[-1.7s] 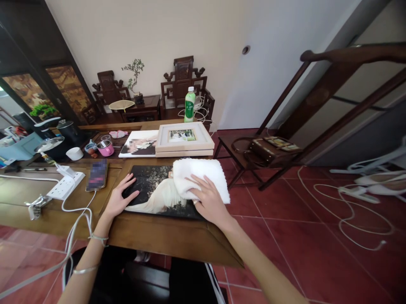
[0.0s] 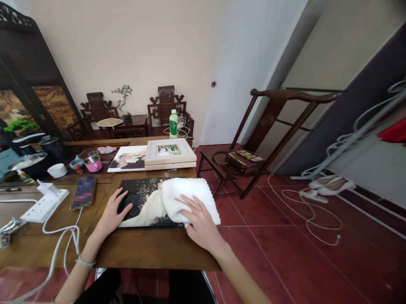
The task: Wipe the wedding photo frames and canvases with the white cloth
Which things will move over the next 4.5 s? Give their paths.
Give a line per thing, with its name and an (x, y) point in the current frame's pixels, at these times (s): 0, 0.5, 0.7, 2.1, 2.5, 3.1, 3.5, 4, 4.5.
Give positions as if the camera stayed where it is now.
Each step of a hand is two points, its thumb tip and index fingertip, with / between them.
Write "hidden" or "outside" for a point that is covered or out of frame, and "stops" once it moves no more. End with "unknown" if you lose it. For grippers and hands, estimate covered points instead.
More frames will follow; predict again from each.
white fluffy cloth: (189, 201) (188, 203) (182, 186) (180, 186) (182, 208) (175, 212) (176, 190) (177, 225) (176, 184)
right hand: (192, 225)/(176, 220) (189, 226)/(173, 218) (182, 205)/(167, 197) (181, 203)/(167, 197) (189, 231)/(178, 235) (183, 233)/(172, 238) (181, 208)/(169, 206) (184, 248)/(178, 259) (180, 201)/(167, 198)

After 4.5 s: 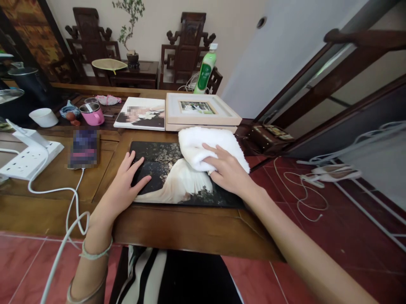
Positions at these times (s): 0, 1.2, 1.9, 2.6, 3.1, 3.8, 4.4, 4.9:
white fluffy cloth: (213, 149) (221, 183) (216, 149) (218, 161) (221, 170) (215, 151) (211, 159) (216, 184)
right hand: (215, 172)/(196, 166) (232, 213)/(215, 219) (219, 171)/(203, 165) (226, 184)/(210, 184) (228, 197)/(213, 198) (213, 170)/(199, 166) (217, 184)/(199, 183) (225, 214)/(211, 219)

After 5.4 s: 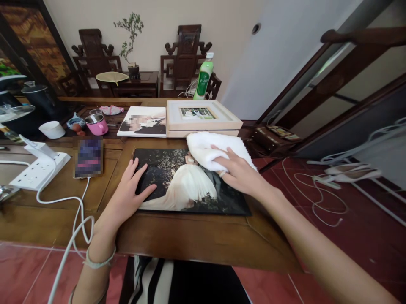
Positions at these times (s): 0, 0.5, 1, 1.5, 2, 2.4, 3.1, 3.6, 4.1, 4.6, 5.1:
white fluffy cloth: (219, 152) (226, 208) (219, 148) (232, 212) (218, 155) (221, 195) (221, 181) (214, 170) (224, 195) (207, 158) (208, 201)
right hand: (222, 172)/(206, 168) (245, 245)/(233, 255) (221, 164)/(212, 165) (247, 248)/(243, 262) (219, 173)/(205, 170) (236, 230)/(226, 239) (226, 214)/(211, 215) (222, 194)/(202, 192) (235, 231)/(221, 236) (210, 180)/(193, 175) (213, 235)/(194, 232)

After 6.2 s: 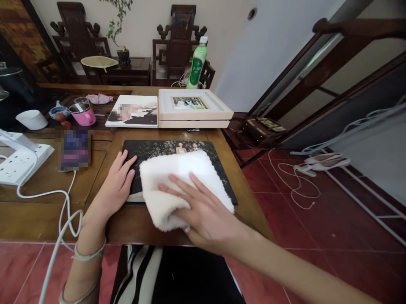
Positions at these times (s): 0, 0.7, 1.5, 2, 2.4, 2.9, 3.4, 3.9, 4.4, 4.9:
white fluffy cloth: (184, 187) (173, 176) (158, 164) (204, 190) (168, 148) (154, 143) (208, 172) (200, 153) (212, 175) (211, 175)
left hand: (134, 171)/(136, 158) (128, 173)/(131, 157) (114, 171)/(118, 146) (118, 175)/(123, 158) (127, 176)/(128, 160) (124, 177)/(126, 161) (136, 174)/(137, 159) (132, 176)/(133, 160) (133, 176)/(135, 161) (134, 177)/(136, 162)
right hand: (190, 221)/(167, 216) (168, 205)/(150, 199) (157, 191)/(138, 185) (208, 230)/(193, 236) (156, 159)/(147, 153) (146, 152)/(137, 149) (210, 196)/(200, 197) (201, 171)/(190, 170) (217, 202)/(209, 207) (218, 201)/(211, 205)

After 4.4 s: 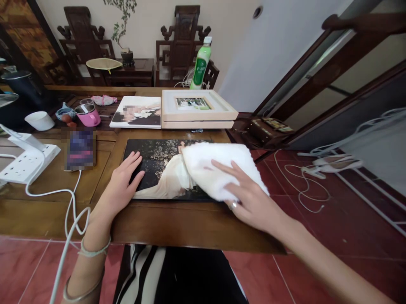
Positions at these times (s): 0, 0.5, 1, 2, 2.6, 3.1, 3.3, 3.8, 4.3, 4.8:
white fluffy cloth: (223, 171) (222, 171) (211, 156) (207, 151) (216, 182) (200, 150) (206, 185) (189, 151) (193, 190) (189, 161)
left hand: (144, 171)/(144, 157) (144, 173)/(145, 158) (139, 172)/(140, 159) (142, 179)/(142, 164) (149, 178)/(148, 163) (139, 173)/(139, 159) (136, 172)/(137, 157) (122, 180)/(128, 162) unknown
right hand: (228, 198)/(220, 203) (229, 197)/(222, 200) (206, 176)/(195, 171) (202, 168)/(192, 162) (222, 211)/(208, 213) (196, 169)/(185, 164) (207, 218)/(193, 220) (187, 173)/(173, 169) (198, 229)/(178, 230) (189, 186)/(169, 179)

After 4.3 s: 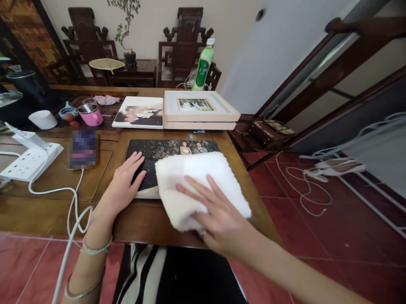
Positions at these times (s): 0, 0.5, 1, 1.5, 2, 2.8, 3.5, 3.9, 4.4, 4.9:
white fluffy cloth: (200, 189) (196, 165) (196, 172) (193, 176) (189, 151) (185, 154) (189, 188) (194, 157) (172, 182) (195, 166)
right hand: (204, 220)/(188, 220) (195, 186)/(178, 180) (197, 200)/(180, 197) (195, 204)/(175, 199) (182, 170)/(169, 161) (181, 172)/(165, 163) (188, 221)/(169, 216) (189, 177)/(173, 168) (171, 215)/(153, 211) (194, 188)/(178, 186)

